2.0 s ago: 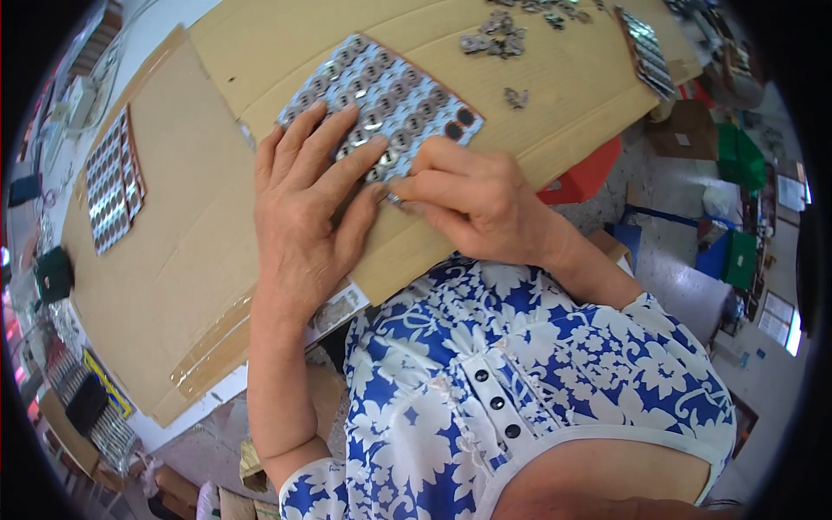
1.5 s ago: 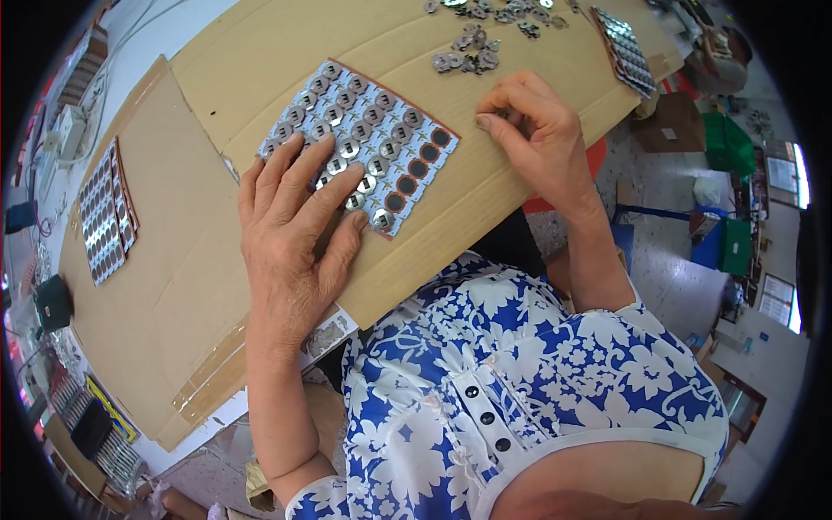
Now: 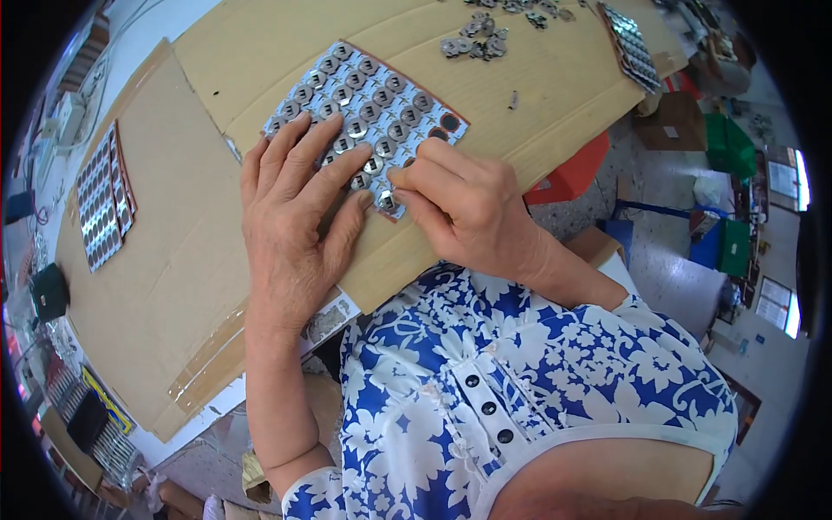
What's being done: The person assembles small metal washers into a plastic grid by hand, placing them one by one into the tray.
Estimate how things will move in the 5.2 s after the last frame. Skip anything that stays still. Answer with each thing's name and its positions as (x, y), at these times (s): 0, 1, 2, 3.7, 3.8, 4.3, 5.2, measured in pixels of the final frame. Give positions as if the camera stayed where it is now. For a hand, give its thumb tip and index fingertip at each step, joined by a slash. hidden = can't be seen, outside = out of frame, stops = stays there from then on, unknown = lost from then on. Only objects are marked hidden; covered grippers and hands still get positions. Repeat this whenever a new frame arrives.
small metal washer: hidden hidden hidden hidden hidden (439, 196) (412, 196)
small metal washer: hidden hidden hidden (457, 132) (441, 159) (445, 189) (426, 153)
left hand: (356, 197)/(361, 152) (355, 198)/(360, 155) (358, 197)/(372, 157) (399, 201)/(389, 151) (416, 189)/(406, 158) (429, 203)/(433, 194) (387, 193)/(408, 168)
right hand: (410, 189)/(402, 179) (423, 167)/(414, 156) (420, 163)/(427, 155) (464, 133)/(447, 95) (452, 158)/(431, 111) (451, 187)/(437, 177) (444, 162)/(425, 144)

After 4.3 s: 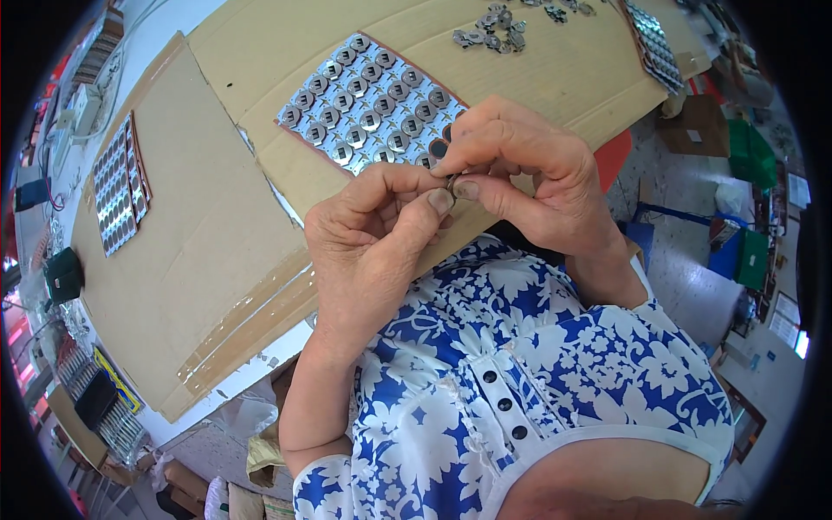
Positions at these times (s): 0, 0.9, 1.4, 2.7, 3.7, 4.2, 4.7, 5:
small metal washer: (449, 190) (420, 189) (437, 185) hidden hidden hidden hidden (438, 149)
small metal washer: (455, 183) (437, 146) hidden (476, 102) (437, 146) (438, 156) (456, 185) (467, 129)
left hand: (439, 197)/(443, 188) (396, 185)/(418, 160) (434, 208)/(410, 152) (441, 151)/(442, 134) (426, 206)/(427, 185) (423, 201)/(425, 180) (444, 204)/(421, 156) (423, 194)/(430, 159)
right hand: (462, 181)/(447, 171) (455, 155)/(436, 137) (448, 168)/(422, 146) (484, 101)/(473, 86) (449, 152)/(446, 139) (458, 155)/(448, 144) (466, 180)/(447, 166) (473, 133)/(461, 119)

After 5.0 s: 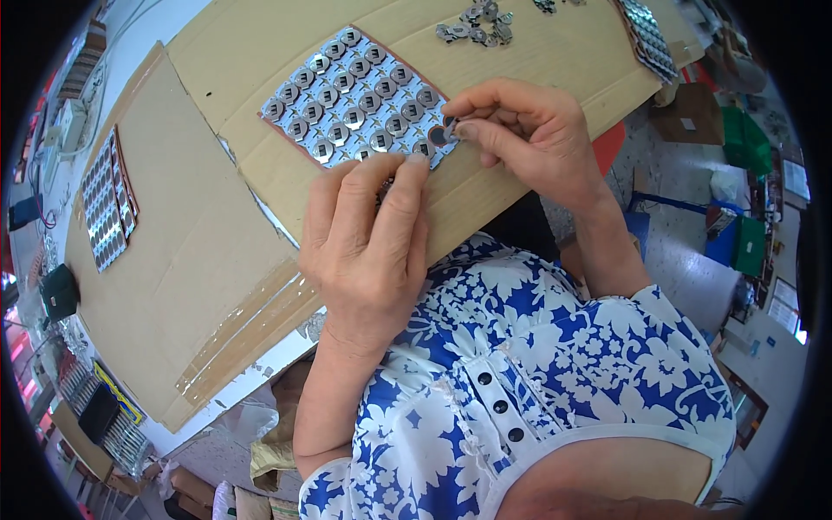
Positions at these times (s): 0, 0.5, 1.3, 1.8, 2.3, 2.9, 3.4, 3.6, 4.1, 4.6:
small metal washer: (452, 127) (435, 131) (437, 139) (435, 141) (435, 139) (436, 138) (439, 140) (441, 136) (434, 136) (427, 137)
right hand: (459, 132)/(446, 117) (447, 135)/(444, 127) (455, 144)/(440, 129) (453, 147)/(444, 133) (456, 144)/(436, 127) (447, 152)/(449, 137) (450, 155)/(446, 138) (449, 161)/(448, 129) (447, 155)/(446, 128) (457, 117)/(453, 88)

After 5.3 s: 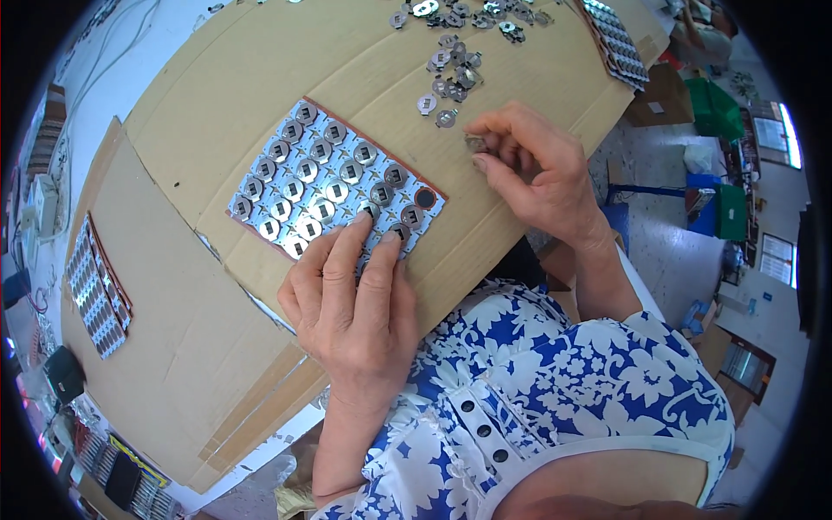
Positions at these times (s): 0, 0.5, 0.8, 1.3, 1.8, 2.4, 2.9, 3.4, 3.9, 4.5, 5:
grid tray filled with metal washers: (333, 188) (333, 188) (333, 188) (333, 188) (333, 188) (333, 188) (368, 208) (332, 213) (442, 70) (620, 43) (620, 43)
grid tray with dark empty circles: (96, 289) (96, 289) (96, 289) (96, 289) (96, 289) (96, 289) (96, 289) (95, 261) (94, 276) (252, 256) (387, 250)
small metal washer: (476, 143) (463, 146) (458, 172) (435, 211) (425, 204) (427, 205) hidden hidden hidden hidden hidden
left hand: (385, 273)/(387, 240) (387, 272)/(386, 240) (403, 271)/(408, 226) (398, 275)/(403, 240) (404, 274)/(404, 239) (403, 273)/(405, 237) (387, 300)/(372, 268) (112, 288)/(86, 287) (97, 306)/(80, 295) (301, 313)/(209, 269) (430, 333)/(355, 277)
right hand: (483, 160)/(473, 132) (485, 149)/(478, 123) (472, 181)/(473, 175) (453, 218)/(442, 212) (435, 213)/(425, 203) (434, 213)/(441, 201) (404, 235)/(406, 171) (373, 282)/(347, 162) (446, 150)/(512, 24) (553, 56)/(578, 29) (423, 128)/(432, 105)

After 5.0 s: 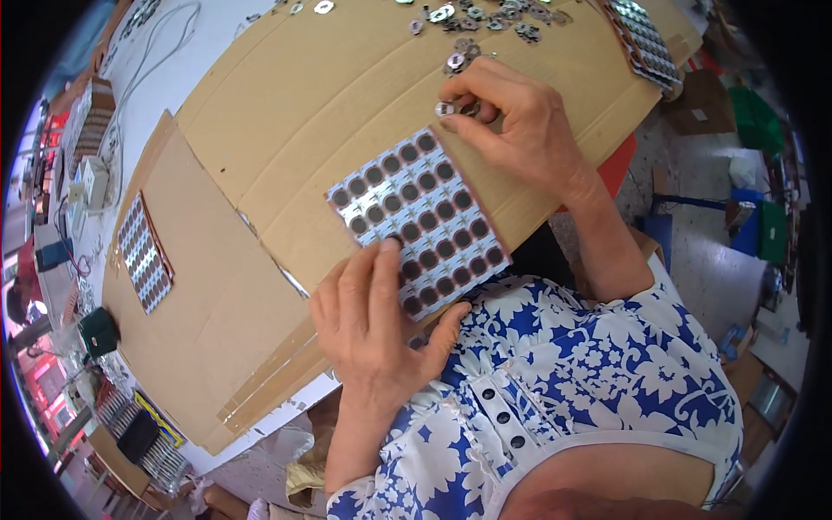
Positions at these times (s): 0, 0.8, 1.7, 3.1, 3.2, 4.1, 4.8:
grid tray with dark empty circles: (419, 221) (458, 212) stops
small metal washer: (445, 109) (386, 199) stops
left hand: (455, 305)/(389, 243) (476, 306)/(449, 244) (484, 307)/(462, 250) (481, 303)/(454, 240) stops
right hand: (453, 119)/(460, 99) (398, 192)/(393, 183) (411, 197)/(388, 189) (421, 177)/(395, 158) (423, 176)/(403, 164) (415, 185)/(405, 178) (466, 68)/(457, 55)

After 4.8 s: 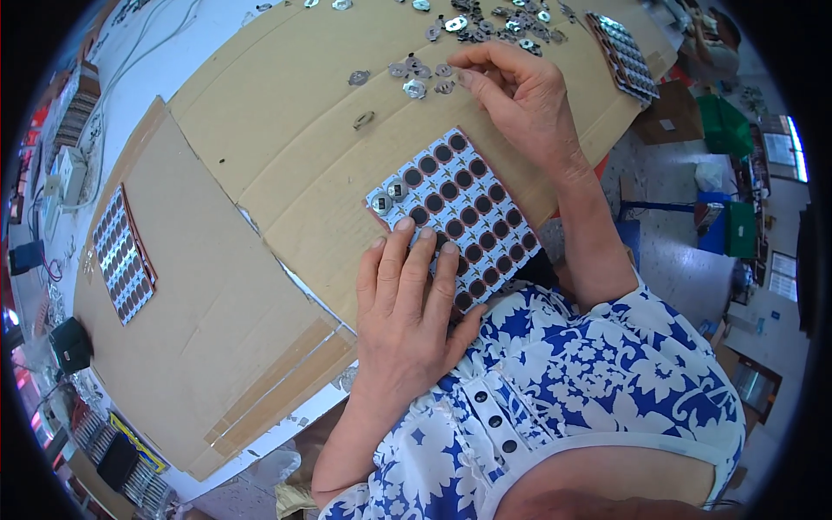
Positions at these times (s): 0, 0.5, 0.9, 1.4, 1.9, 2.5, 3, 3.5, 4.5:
small metal washer: hidden hidden (381, 122) (373, 126) (392, 122) (417, 160) (413, 177) stops
right hand: (462, 77)/(454, 64) (415, 98)/(404, 85) (419, 92)/(398, 77) (386, 134)/(386, 122) (402, 112)/(401, 107) (420, 147)/(415, 145) (426, 169)/(415, 169) (422, 180)/(428, 172) (434, 162)/(426, 157)

